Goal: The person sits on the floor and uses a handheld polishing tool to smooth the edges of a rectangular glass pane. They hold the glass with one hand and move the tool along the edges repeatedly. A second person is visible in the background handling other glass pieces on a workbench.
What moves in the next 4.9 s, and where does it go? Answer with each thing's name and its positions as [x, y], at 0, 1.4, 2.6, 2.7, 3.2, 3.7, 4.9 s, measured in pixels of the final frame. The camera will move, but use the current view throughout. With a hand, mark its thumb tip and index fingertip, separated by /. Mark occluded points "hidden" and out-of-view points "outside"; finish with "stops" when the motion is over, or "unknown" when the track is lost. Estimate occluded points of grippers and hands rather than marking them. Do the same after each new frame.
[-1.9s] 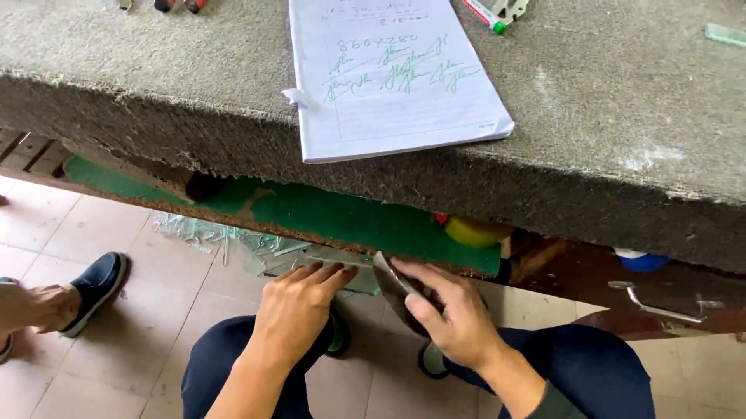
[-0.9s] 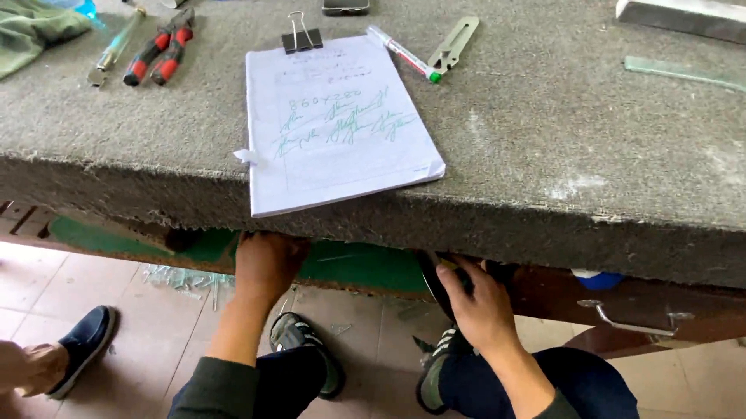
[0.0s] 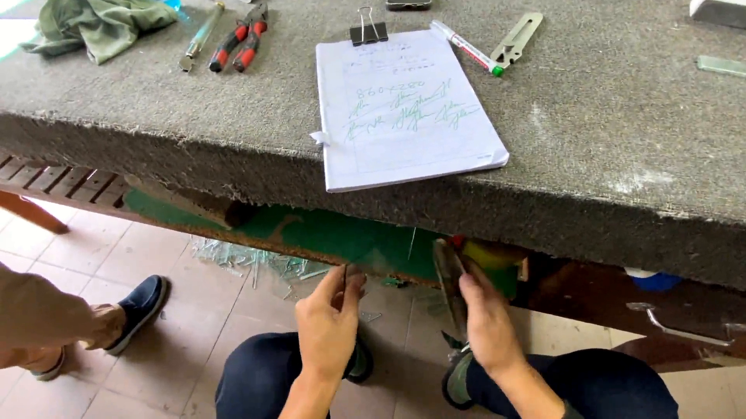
small rectangular clear glass pane: [375, 258] [361, 270] [379, 275] [383, 281] [387, 280] [383, 265] [371, 257]
dark rounded handheld polishing tool: [451, 283] [384, 268] [390, 294] [413, 272] [438, 258] [447, 265] [427, 265]
left hand: [355, 279]/[362, 278] [360, 286]/[364, 272] [357, 285]/[365, 281] [356, 284]/[371, 277] [353, 289]/[373, 279] [341, 289]/[360, 271] [342, 277]/[353, 269]
right hand: [468, 276]/[447, 278] [391, 271]/[398, 233] [397, 298]/[381, 259] [411, 273]/[403, 246] [432, 250]/[428, 240] [451, 241]/[444, 263] [429, 254]/[447, 235]

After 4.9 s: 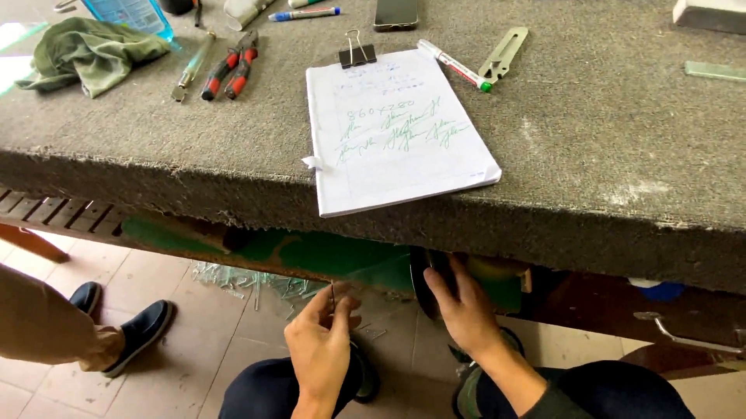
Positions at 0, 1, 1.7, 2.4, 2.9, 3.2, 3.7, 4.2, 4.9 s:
dark rounded handheld polishing tool: [430, 282] [409, 281] [386, 295] [402, 290] stops
left hand: [344, 299]/[355, 290] [353, 299]/[357, 287] [359, 310]/[363, 291] [366, 301]/[362, 286] stops
right hand: [432, 271]/[449, 250] [405, 286]/[419, 252] [386, 323]/[389, 269] [401, 299]/[409, 259] stops

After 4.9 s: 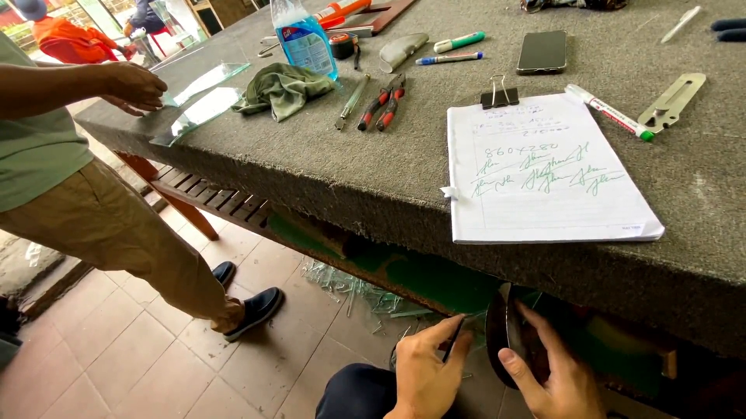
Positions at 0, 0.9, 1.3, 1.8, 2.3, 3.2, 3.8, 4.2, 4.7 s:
small rectangular clear glass pane: [476, 321] [480, 318] [485, 329] [493, 337] [492, 341] [486, 340] [485, 340] [484, 340] [498, 339]
dark rounded handheld polishing tool: [509, 334] [512, 334] [491, 347] [509, 350] [511, 353] [508, 354] [507, 353] [507, 353] [573, 334]
left hand: [468, 333]/[465, 316] [467, 334]/[465, 318] [461, 338]/[471, 323] [464, 342]/[480, 332] [467, 345]/[480, 331] [464, 346]/[478, 334] [464, 346]/[477, 334] [463, 346]/[475, 333] [460, 345]/[481, 339]
right hand: [505, 346]/[519, 304] [506, 350]/[517, 303] [492, 374]/[498, 313] [510, 364]/[503, 313] [510, 367]/[502, 315] [509, 370]/[501, 317] [509, 370]/[502, 317] [509, 369]/[501, 317] [563, 319]/[569, 314]

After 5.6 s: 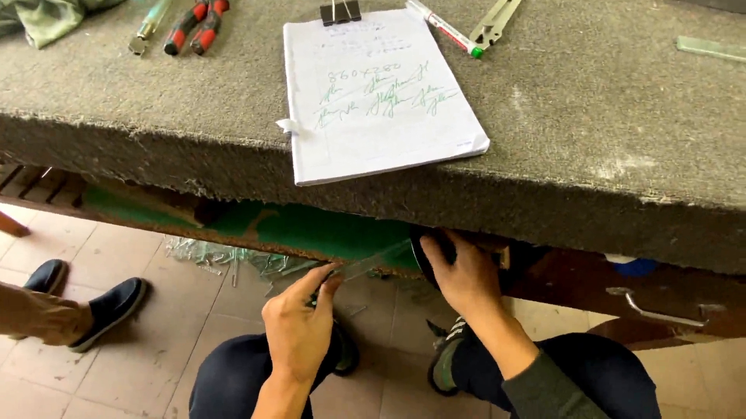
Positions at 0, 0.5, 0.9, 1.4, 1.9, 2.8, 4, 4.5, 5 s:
small rectangular clear glass pane: [364, 265] [355, 264] [359, 269] [353, 269] [350, 265] [341, 246] [366, 288] [373, 277] [373, 279]
dark rounded handheld polishing tool: [432, 256] [398, 256] [403, 259] [385, 262] [392, 259] [421, 259] [391, 264] [406, 262] [403, 258]
left hand: [333, 279]/[336, 271] [340, 279]/[337, 272] [347, 282]/[347, 273] [343, 282]/[344, 270] [338, 281]/[337, 271] [338, 242]/[330, 232] [364, 290]/[367, 282] [367, 293]/[367, 286] [370, 294]/[368, 295]
right hand: [424, 241]/[434, 231] [396, 261]/[407, 226] [398, 261]/[406, 231] [384, 277]/[389, 236] [389, 262]/[399, 229] [420, 244]/[421, 232] [392, 273]/[396, 237] [406, 262]/[405, 236] [403, 264]/[407, 236]

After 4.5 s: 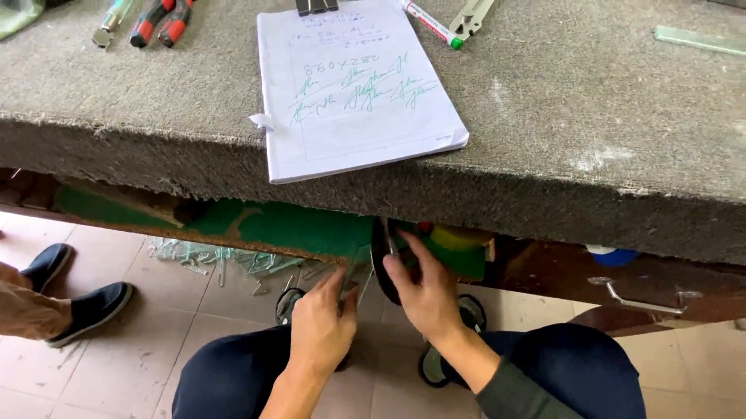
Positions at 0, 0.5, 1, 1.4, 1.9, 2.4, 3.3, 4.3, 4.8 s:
small rectangular clear glass pane: [359, 274] [359, 276] [349, 271] [346, 279] [345, 272] [346, 276] [351, 272] [309, 289] [327, 300]
dark rounded handheld polishing tool: [392, 258] [389, 255] [421, 251] [381, 264] [393, 260] [395, 272] [419, 255] [351, 289] [368, 271]
left hand: [353, 290]/[354, 283] [357, 291]/[355, 292] [339, 289]/[343, 275] [334, 292]/[349, 265] [326, 288]/[347, 263] [317, 289]/[347, 269] [331, 288]/[337, 265] [290, 268]/[302, 264] [314, 273]/[326, 279]
right hand: [391, 258]/[391, 232] [388, 261]/[393, 231] [422, 234]/[430, 220] [381, 276]/[378, 235] [398, 262]/[389, 233] [395, 274]/[380, 247] [431, 232]/[416, 227] [354, 318]/[347, 265] [367, 306]/[369, 252]

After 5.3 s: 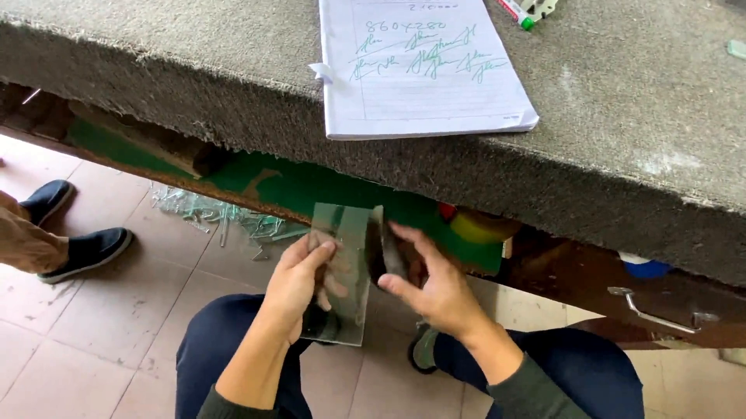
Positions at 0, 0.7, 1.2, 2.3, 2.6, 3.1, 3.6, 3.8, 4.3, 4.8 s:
small rectangular clear glass pane: [338, 274] [349, 274] [357, 287] [324, 257] [328, 263] [335, 273] [344, 284] [343, 283] [327, 264] [329, 264]
dark rounded handheld polishing tool: [385, 251] [391, 247] [407, 232] [371, 276] [373, 275] [375, 281] [394, 244] [394, 242] [370, 286] [369, 280]
left hand: [330, 244]/[341, 251] [335, 244]/[343, 250] [350, 253]/[358, 258] [305, 236]/[314, 238] [311, 240]/[320, 242] [322, 245]/[331, 250] [337, 253]/[346, 258] [336, 252]/[345, 257] [313, 238]/[323, 243] [314, 239]/[324, 243]
right hand: [389, 271]/[398, 221] [373, 308]/[369, 248] [405, 259]/[413, 207] [380, 317]/[374, 260] [380, 318]/[376, 259] [383, 313]/[379, 252] [391, 280]/[394, 226] [388, 279]/[393, 224] [372, 320]/[366, 254] [377, 321]/[373, 254]

